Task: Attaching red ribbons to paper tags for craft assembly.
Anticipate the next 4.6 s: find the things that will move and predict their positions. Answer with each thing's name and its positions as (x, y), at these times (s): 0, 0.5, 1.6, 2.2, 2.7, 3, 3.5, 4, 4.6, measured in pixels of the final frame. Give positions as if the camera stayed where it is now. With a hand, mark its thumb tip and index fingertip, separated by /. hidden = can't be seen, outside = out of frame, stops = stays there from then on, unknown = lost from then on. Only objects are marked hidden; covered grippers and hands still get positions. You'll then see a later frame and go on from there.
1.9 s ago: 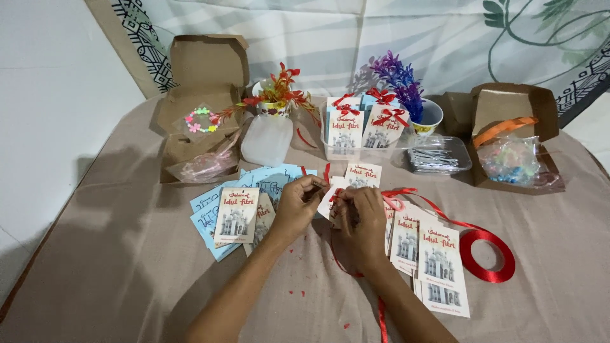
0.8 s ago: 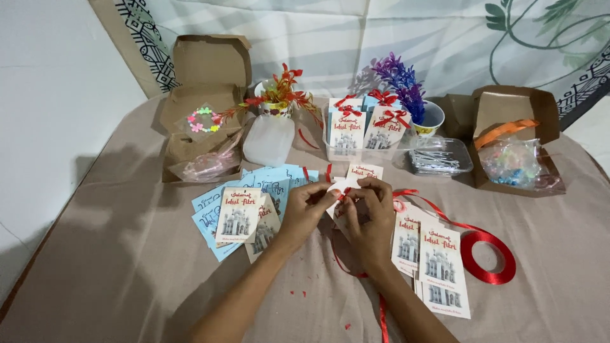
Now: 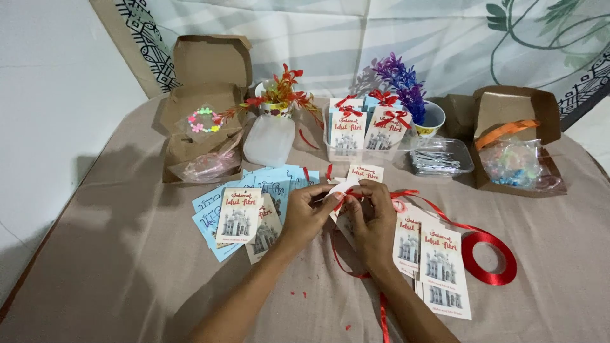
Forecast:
right hand: (348, 197)/(353, 195) (349, 196)/(356, 193) (345, 195)/(356, 186) (346, 199)/(345, 196) (336, 202)/(343, 198) (346, 201)/(347, 199) stops

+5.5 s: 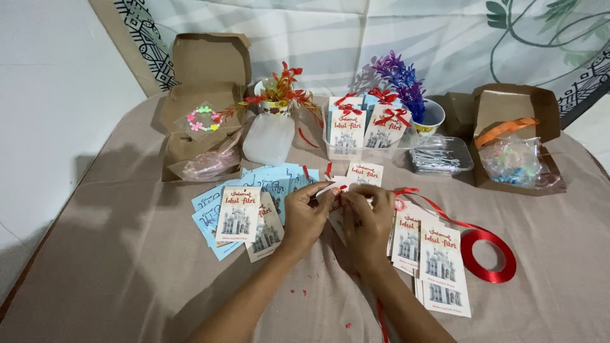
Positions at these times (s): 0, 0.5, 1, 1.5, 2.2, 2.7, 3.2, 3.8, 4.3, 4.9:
cream Idul Fitri paper tag: (336, 206) (338, 208) (347, 215) (351, 225) (345, 228) (348, 231) (351, 219) (350, 220) (345, 224) (344, 217)
small red ribbon bow: (342, 189) (341, 188) (340, 197) (346, 204) (348, 208) (351, 207) (338, 198) (340, 196) (343, 200) (341, 194)
left hand: (337, 187)/(339, 184) (342, 188)/(343, 186) (337, 191)/(337, 188) (350, 196)/(342, 191) (351, 204)/(345, 196) (350, 206)/(344, 198) (342, 194)/(339, 190) (342, 193)/(336, 191) (344, 197)/(337, 193) (341, 190)/(337, 192)
right hand: (346, 197)/(344, 197) (345, 202)/(342, 201) (371, 187)/(368, 182) (355, 199)/(345, 184) (354, 200)/(347, 195) (352, 200)/(343, 205) (338, 202)/(340, 200) (338, 202)/(336, 200) (343, 203)/(340, 208) (332, 207)/(339, 198)

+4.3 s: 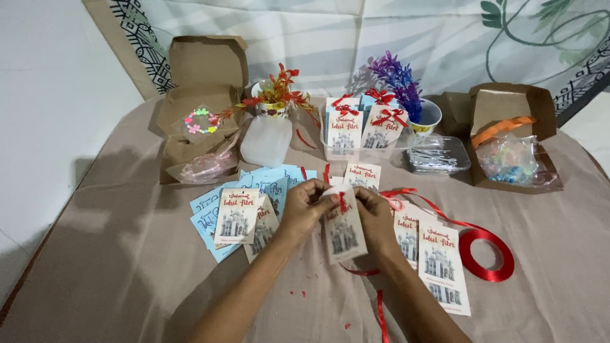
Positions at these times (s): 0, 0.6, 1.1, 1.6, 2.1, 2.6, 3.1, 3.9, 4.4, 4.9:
cream Idul Fitri paper tag: (344, 225) (343, 218) (343, 221) (338, 219) (333, 219) (334, 215) (338, 214) stops
small red ribbon bow: (342, 201) (339, 195) (338, 196) (336, 195) (341, 196) (334, 193) (342, 193) (339, 187) stops
left hand: (343, 198)/(335, 194) (340, 191)/(336, 193) (338, 193)/(331, 193) (336, 191)/(327, 189) (337, 190)/(328, 180) (323, 183)/(323, 179) (332, 187)/(332, 180) (326, 187)/(324, 184) (334, 192)/(333, 183) (338, 194)/(334, 184)
right hand: (341, 204)/(339, 210) (330, 208)/(338, 200) (330, 203)/(334, 202) (342, 201)/(331, 203) (346, 199)/(350, 178) (348, 197)/(347, 182) (356, 194)/(353, 187) (355, 190)/(358, 183) (355, 192)/(350, 191) (349, 197)/(344, 193)

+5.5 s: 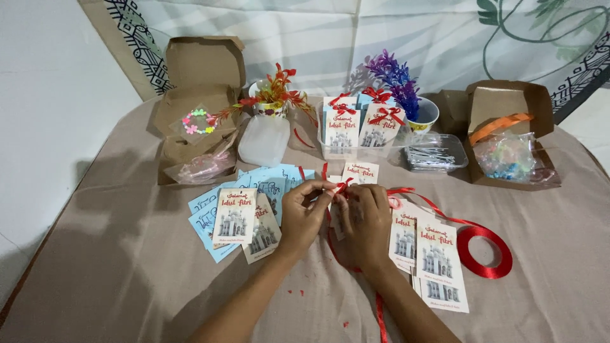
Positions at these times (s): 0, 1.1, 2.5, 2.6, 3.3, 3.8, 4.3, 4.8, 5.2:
cream Idul Fitri paper tag: (335, 208) (332, 208) (332, 203) (331, 202) (335, 203) (334, 200) (334, 199) (337, 225) (334, 225)
small red ribbon bow: (341, 187) (337, 186) (337, 185) (336, 185) (341, 188) (339, 187) (335, 190) (329, 203) (331, 202)
left hand: (332, 191)/(336, 187) (332, 187)/(321, 193) (330, 186)/(324, 185) (330, 186)/(330, 185) (338, 191)/(336, 188) (338, 190)/(334, 186) (331, 190)/(327, 189) (330, 196)/(322, 193) (329, 205)/(326, 193)
right hand: (341, 195)/(345, 190) (339, 201)/(339, 199) (336, 196)/(341, 187) (333, 198)/(338, 189) (338, 199)/(345, 190) (327, 207)/(331, 200) (331, 206)/(331, 201) (339, 209)/(341, 210) (345, 205)/(347, 214)

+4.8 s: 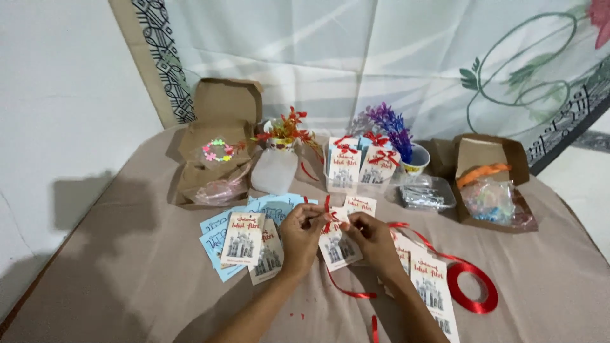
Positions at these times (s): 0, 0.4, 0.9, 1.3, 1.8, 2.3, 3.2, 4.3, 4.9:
cream Idul Fitri paper tag: (338, 240) (336, 240) (349, 205) (367, 162) (344, 155) (345, 152) stops
small red ribbon bow: (332, 219) (333, 219) (350, 190) (374, 146) (343, 143) (344, 140) (351, 136) stops
cut strip of red ribbon: (339, 289) (339, 289) (339, 289) (339, 289) (339, 289) (339, 289) (339, 289) (347, 279) (354, 231)
left hand: (333, 213)/(325, 210) (332, 222)/(329, 211) (331, 227)/(328, 216) (330, 230)/(337, 228) (338, 221)/(343, 219) (345, 218)/(348, 215) (346, 219)/(344, 193) (343, 229)/(345, 233) (337, 235)/(336, 236)
right hand: (340, 226)/(342, 227) (345, 223)/(347, 231) (363, 208)/(357, 209) (384, 169)/(380, 170) (356, 168)/(360, 173) (357, 165)/(366, 162) (379, 213)/(377, 200) (348, 233)/(339, 216) (380, 214)/(368, 204)

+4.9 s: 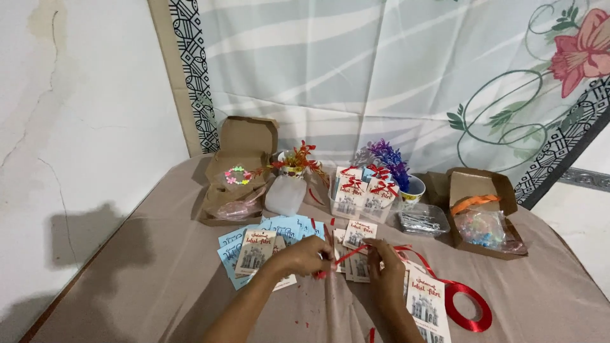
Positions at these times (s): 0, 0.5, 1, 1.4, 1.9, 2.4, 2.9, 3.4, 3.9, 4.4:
cut strip of red ribbon: (345, 256) (351, 246) (349, 244) (342, 244) (348, 248) (350, 248) (351, 248) (353, 246) (342, 245) (342, 256)
left hand: (335, 269)/(334, 270) (341, 234)/(343, 232) (340, 235)/(342, 238) (326, 233)/(330, 234) (340, 245)/(342, 245) (344, 247)/(346, 245) (348, 250)/(347, 246) (348, 249)/(349, 245) (340, 243)/(341, 243) (330, 265)/(335, 263)
right hand: (374, 253)/(363, 243) (367, 263)/(361, 265) (351, 255)/(349, 254) (358, 246)/(354, 260) (369, 248)/(368, 251) (362, 250)/(360, 248) (355, 255)/(354, 251) (359, 254)/(359, 248) (360, 261)/(366, 243) (340, 269)/(352, 251)

